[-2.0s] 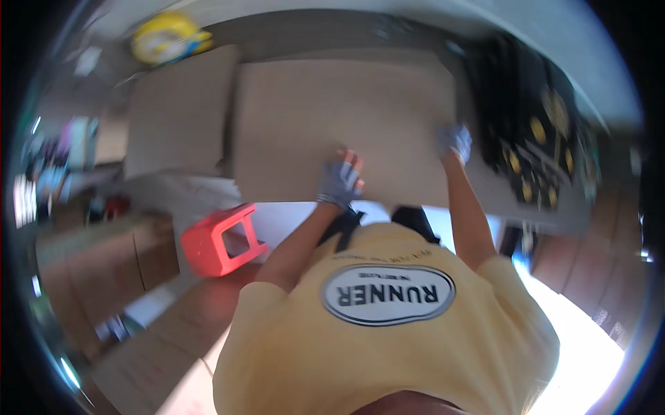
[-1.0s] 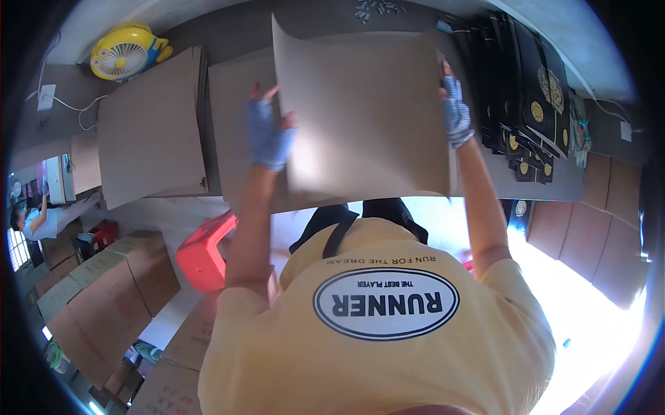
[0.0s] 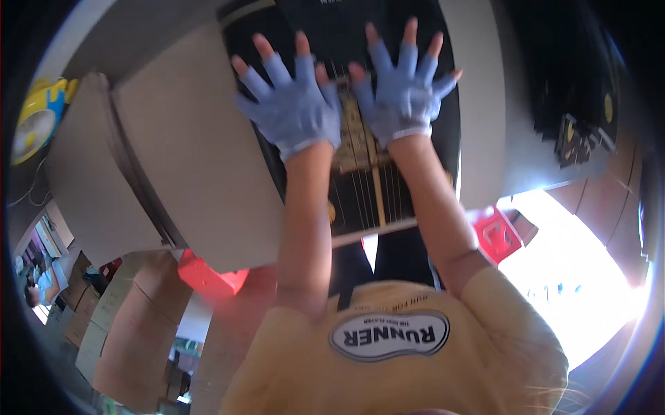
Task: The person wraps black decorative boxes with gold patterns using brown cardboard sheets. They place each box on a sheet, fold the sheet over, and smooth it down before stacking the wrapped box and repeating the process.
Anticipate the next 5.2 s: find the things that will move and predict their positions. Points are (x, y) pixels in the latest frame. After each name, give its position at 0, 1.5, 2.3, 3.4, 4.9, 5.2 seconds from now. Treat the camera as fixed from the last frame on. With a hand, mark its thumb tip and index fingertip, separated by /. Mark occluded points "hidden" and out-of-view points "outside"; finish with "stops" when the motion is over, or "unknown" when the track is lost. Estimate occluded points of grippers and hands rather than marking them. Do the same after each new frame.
black and gold printed sheet with brown back: (351, 104) (351, 147) (364, 181) (378, 178) (372, 130) (354, 113)
left hand: (319, 66)/(304, 34) (386, 165)/(370, 133) (395, 166)/(380, 134) (379, 176)/(378, 139) (378, 194)/(364, 131) unknown
right hand: (355, 67)/(374, 27) (366, 101)/(375, 59) (276, 276)/(260, 270) (403, 190)/(390, 131) (385, 97)/(379, 51) outside

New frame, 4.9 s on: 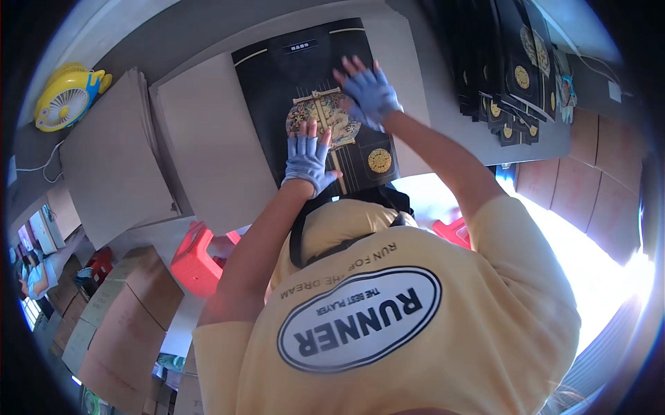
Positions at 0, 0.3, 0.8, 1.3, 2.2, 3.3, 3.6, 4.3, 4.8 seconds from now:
black and gold printed sheet with brown back: (318, 108) (319, 116) (324, 111) (327, 112) (523, 60) (536, 55) stops
black and gold printed sheet with brown back: (218, 140) (218, 140) (218, 140) (218, 140) (218, 140) (301, 117) (291, 119) (320, 112) (331, 114)
right hand: (340, 103)/(335, 72) (327, 13)/outside (365, 171)/(359, 145) (374, 157)/(382, 146) (515, 136)/(516, 127) (403, 95)/(412, 83) (427, 80)/(432, 79) (444, 68)/(442, 62) (372, 74)/(375, 45)

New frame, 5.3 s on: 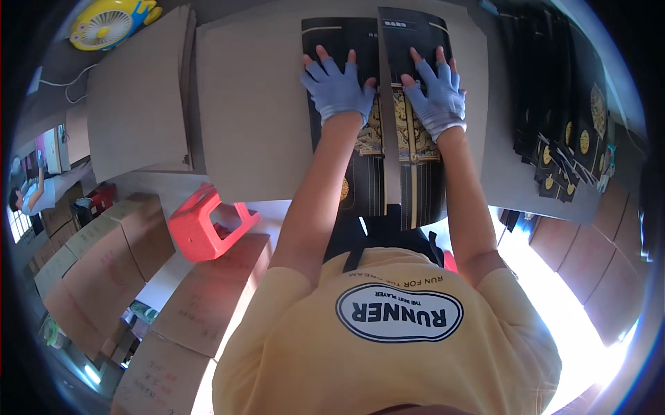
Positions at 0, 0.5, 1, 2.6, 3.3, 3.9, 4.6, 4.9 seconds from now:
left hand: (368, 76)/(351, 48) (354, 66)/(344, 43) (348, 63)/(342, 39) (359, 68)/(349, 42) (389, 152)/(384, 125) (397, 154)/(390, 129) (392, 148)/(389, 124) (377, 169)/(383, 129)
right hand: (402, 79)/(415, 51) (389, 85)/(402, 59) (384, 89)/(397, 59) (376, 142)/(382, 112) (396, 160)/(393, 133) (276, 31)/(274, 8) (390, 121)/(390, 89) (399, 169)/(401, 117)

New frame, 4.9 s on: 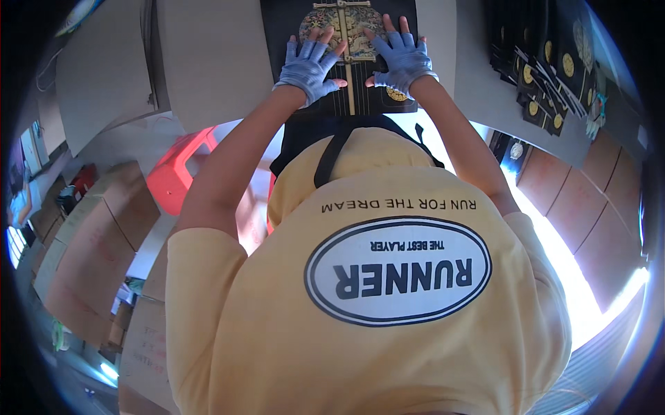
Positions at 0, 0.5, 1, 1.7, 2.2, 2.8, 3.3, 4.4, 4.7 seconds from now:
black and gold printed sheet with brown back: (341, 26) (343, 23) (344, 27) (343, 24) (346, 32) (354, 32) (570, 32) (561, 32) (567, 38)
left hand: (344, 84)/(346, 43) (340, 99)/(343, 44) (341, 107)/(346, 49) (333, 95)/(337, 38) (337, 95)/(340, 40) (329, 98)/(321, 42) (544, 37)/(558, 5) (548, 53)/(560, 31) (345, 58)/(340, 49)
right hand: (367, 82)/(365, 31) (366, 80)/(366, 35) outside (373, 116)/(371, 89) (405, 108)/(396, 111) (397, 97)/(391, 92) (560, 83)/(551, 70) (509, 101)/(504, 85) (471, 67)/(464, 65)

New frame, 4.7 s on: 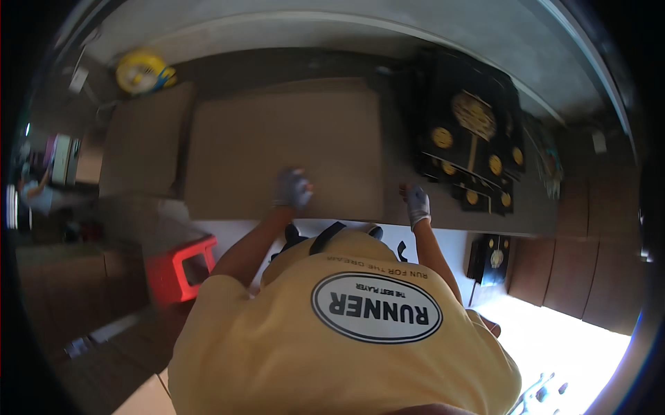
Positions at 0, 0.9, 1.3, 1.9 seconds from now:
left hand: (311, 190)/(308, 183) (215, 178)/(202, 180) (227, 172)/(205, 173) (221, 170)/(201, 168)
right hand: (409, 186)/(406, 186) (401, 140)/(403, 143) (401, 136)/(402, 140) (402, 131)/(401, 139)

